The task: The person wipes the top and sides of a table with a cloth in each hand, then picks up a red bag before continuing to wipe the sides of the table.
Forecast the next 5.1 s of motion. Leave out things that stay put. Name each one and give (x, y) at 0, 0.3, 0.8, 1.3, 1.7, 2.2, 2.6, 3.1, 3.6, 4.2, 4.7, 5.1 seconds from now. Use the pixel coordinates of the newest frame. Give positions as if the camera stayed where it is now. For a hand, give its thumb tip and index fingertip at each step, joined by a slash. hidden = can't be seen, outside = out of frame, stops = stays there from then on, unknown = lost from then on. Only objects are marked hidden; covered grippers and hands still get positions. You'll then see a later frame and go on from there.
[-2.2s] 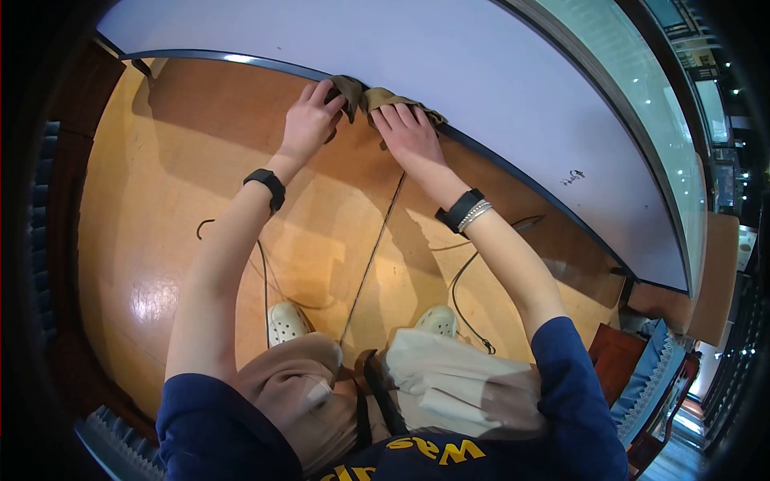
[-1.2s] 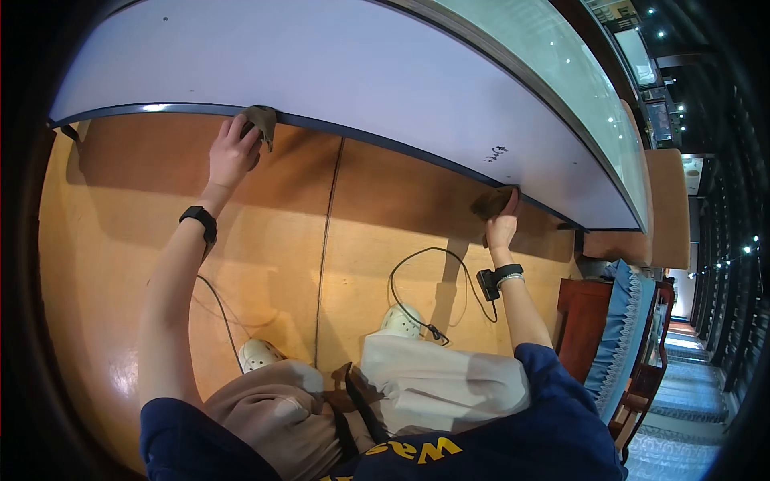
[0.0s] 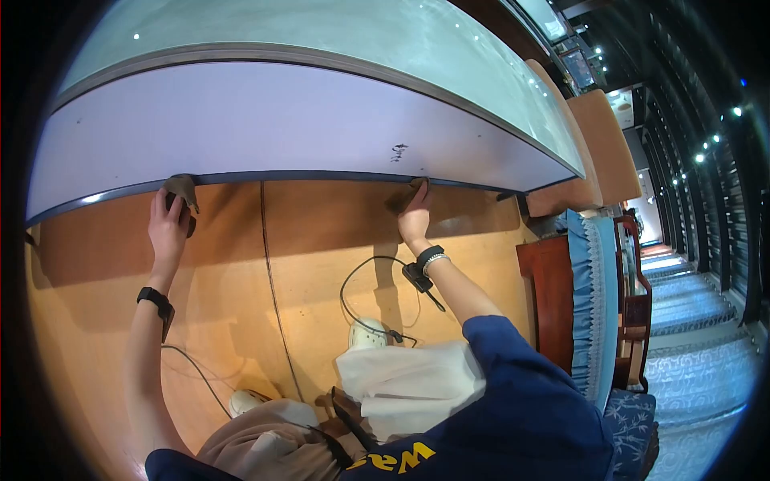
dark olive cloth: (182, 196) (184, 194) (283, 185) (299, 131) outside outside (269, 1) (282, 1) (399, 56) (336, 45) (340, 52) (178, 43)
yellow-green cloth: (405, 197) (408, 200) (403, 211) (426, 220) (567, 67) (371, 33) (506, 103) (501, 99) (498, 97) (497, 96) (497, 98) (494, 102)
left hand: (181, 209)/(179, 193) (182, 207)/(181, 192) (274, 200)/(281, 183) (295, 145)/(301, 120) outside outside outside outside (421, 87)/(427, 62) (341, 65)/(355, 32) (358, 64)/(368, 31) (154, 34)/(167, 20)
right hand: (404, 210)/(427, 182) (409, 214)/(428, 182) (404, 225)/(421, 196) (444, 222)/(454, 201) (566, 100)/(599, 67) (393, 63)/(389, 50) (518, 117)/(509, 105) (510, 111)/(505, 105) (511, 112)/(503, 105) (509, 112)/(503, 104) (507, 113)/(503, 105) (506, 111)/(500, 97)

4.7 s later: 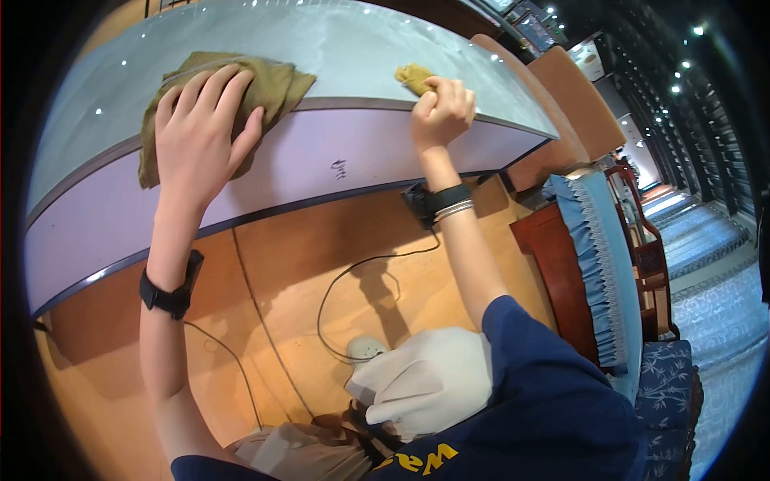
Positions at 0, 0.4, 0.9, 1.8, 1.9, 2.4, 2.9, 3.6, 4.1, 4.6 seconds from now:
dark olive cloth: (226, 102) (104, 144) (88, 150) (89, 161) (92, 161) (102, 161) (113, 158) (115, 156) (114, 155) (128, 145)
yellow-green cloth: (419, 82) (416, 87) (172, 98) (470, 91) stops
left hand: (246, 106)/(244, 72) (84, 144)/(90, 128) (78, 162)/(83, 134) (75, 168)/(80, 138) (78, 162)/(82, 139) (73, 164)/(80, 130) (80, 166)/(82, 165) (81, 166)/(80, 159) (78, 167)/(78, 154) (98, 148)/(95, 140)
right hand: (433, 93)/(427, 87) (431, 92)/(421, 80) (143, 120)/(151, 97) (469, 82)/(467, 83) (468, 83)/(467, 82) (473, 83)/(471, 77) stops

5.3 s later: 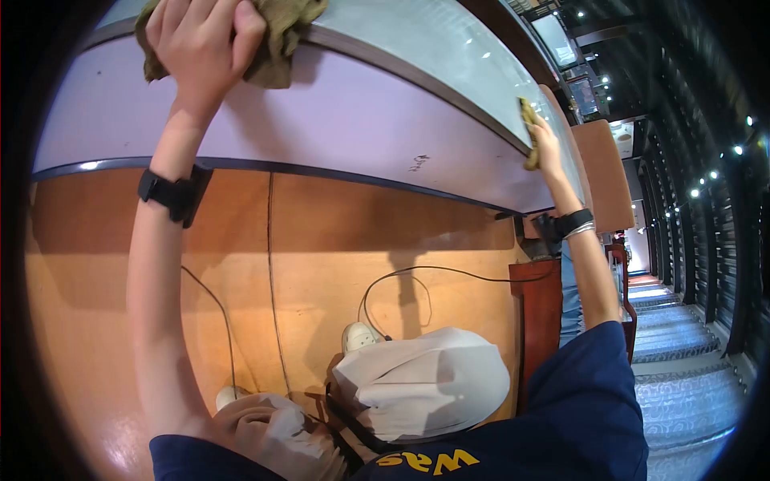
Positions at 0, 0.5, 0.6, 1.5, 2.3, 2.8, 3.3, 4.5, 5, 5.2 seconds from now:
dark olive cloth: (247, 34) (235, 36) (224, 37) (241, 28) (242, 25) (242, 28) (245, 23) (237, 37) (233, 43) (228, 41)
yellow-green cloth: (531, 132) (365, 46) (350, 48) (407, 89) (422, 135) (477, 177) (370, 197) (423, 179) (413, 161) (412, 180)
left hand: outside (234, 8)/outside stops
right hand: (533, 127)/(526, 112) (286, 41)/(303, 14) (287, 40)/(309, 13) (383, 107)/(378, 92) (396, 153)/(403, 131) (463, 175)/(491, 168) (375, 185)/(387, 173) (443, 167)/(431, 153) (429, 150)/(416, 140) (429, 164)/(414, 157)

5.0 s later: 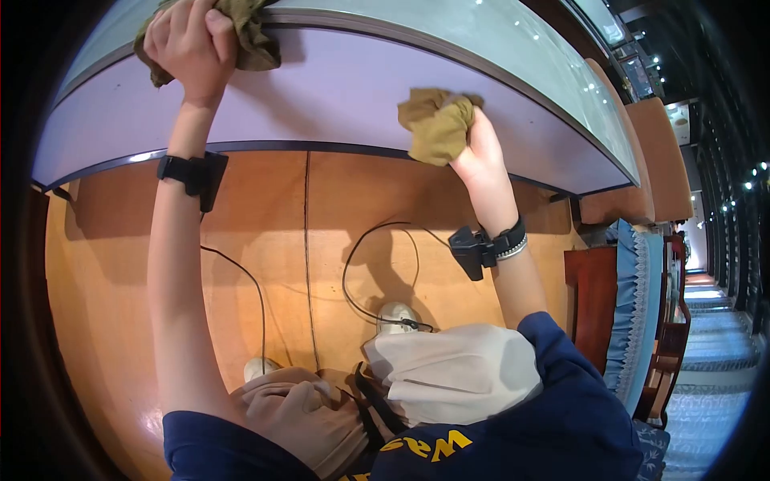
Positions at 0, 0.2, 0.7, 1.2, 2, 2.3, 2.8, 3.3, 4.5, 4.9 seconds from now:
dark olive cloth: (223, 32) (219, 32) (227, 14) (230, 14) (228, 19) (224, 20) (294, 11) (331, 12) (168, 23) (170, 25)
yellow-green cloth: (439, 124) (451, 150) (444, 106) (431, 126) (475, 60) (483, 62) (475, 61) (472, 74) (552, 118) (581, 142)
left hand: (214, 5)/outside (213, 5)/outside (208, 6)/outside (204, 8)/outside (193, 12)/outside (190, 23)/outside (323, 5)/outside (360, 20)/outside (135, 35)/(149, 8) (137, 36)/(152, 9)
right hand: (455, 111)/(440, 102) (468, 132)/(451, 126) (470, 82)/(451, 75) (454, 100)/(438, 99) (446, 42)/(466, 21) (465, 43)/(471, 28) (474, 49)/(472, 31) (479, 47)/(476, 27) (548, 110)/(569, 92) (594, 126)/(597, 115)

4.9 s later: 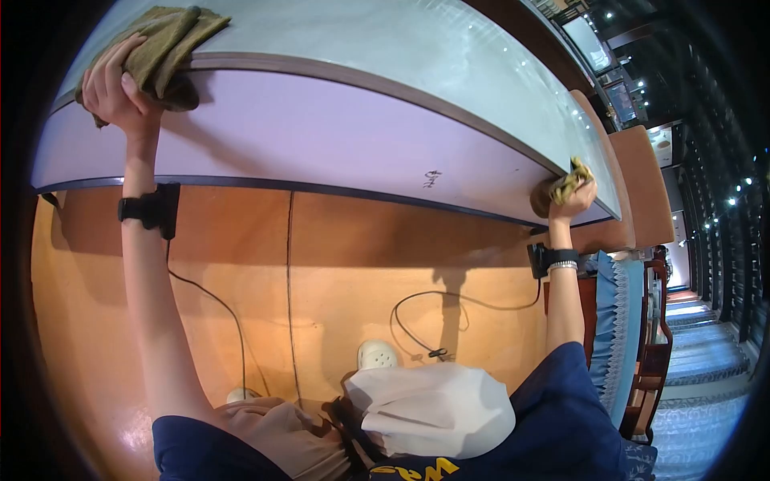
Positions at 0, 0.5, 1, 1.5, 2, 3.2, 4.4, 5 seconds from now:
dark olive cloth: (159, 60) (165, 66) (314, 126) (275, 153) (302, 163) (247, 135) (177, 107) (203, 112)
yellow-green cloth: (562, 190) (410, 105) (413, 111) (413, 111) (413, 113) (435, 112) (413, 114) (407, 115)
left hand: (125, 69)/(142, 37) (167, 48)/(181, 20) (325, 180)/(344, 160) (289, 177)/(296, 159) (292, 189)/(294, 176) (250, 150)/(255, 127) (209, 110)/(189, 106) (209, 119)/(205, 102)
right hand: (576, 174)/(580, 163) (399, 76)/(395, 49) (403, 83)/(395, 54) (404, 81)/(397, 56) (401, 80)/(397, 56) (391, 89)/(406, 61) (402, 82)/(396, 57) (402, 82)/(394, 56)

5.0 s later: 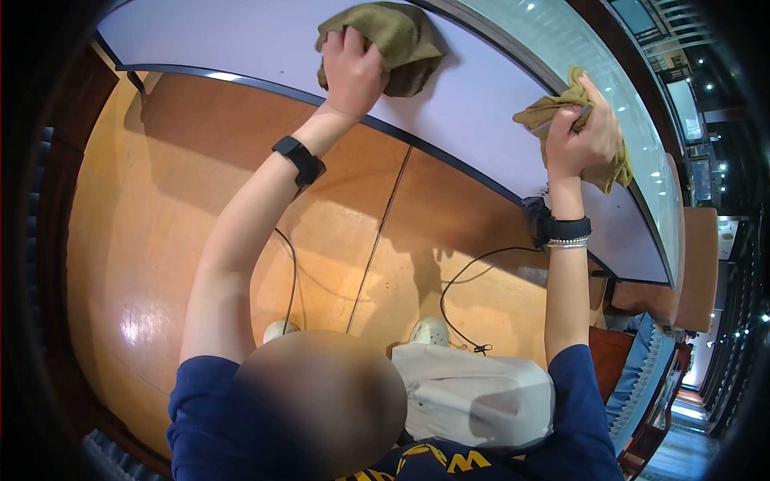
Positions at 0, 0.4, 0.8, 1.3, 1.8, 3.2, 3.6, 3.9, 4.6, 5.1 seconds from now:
dark olive cloth: (383, 46) (410, 49) (318, 23) (411, 42) (334, 22) (411, 68) (324, 92) (327, 115) (302, 90) (329, 103)
left hand: (384, 54)/(391, 37) (391, 58)/(394, 58) (307, 25)/(314, 6) (393, 48)/(391, 47) (327, 34)/(323, 20) (403, 90)/(408, 85) (320, 103)/(330, 96) (320, 130)/(327, 122) (295, 107)/(297, 102) (315, 115)/(317, 114)
right hand: (578, 103)/(579, 80) (578, 102)/(578, 78) (578, 103)/(579, 80) (580, 103)/(581, 78) (579, 104)/(582, 82) (575, 106)/(582, 83) (567, 114)/(576, 88) (565, 115)/(576, 87) (563, 114)/(574, 88) (559, 111)/(574, 87)

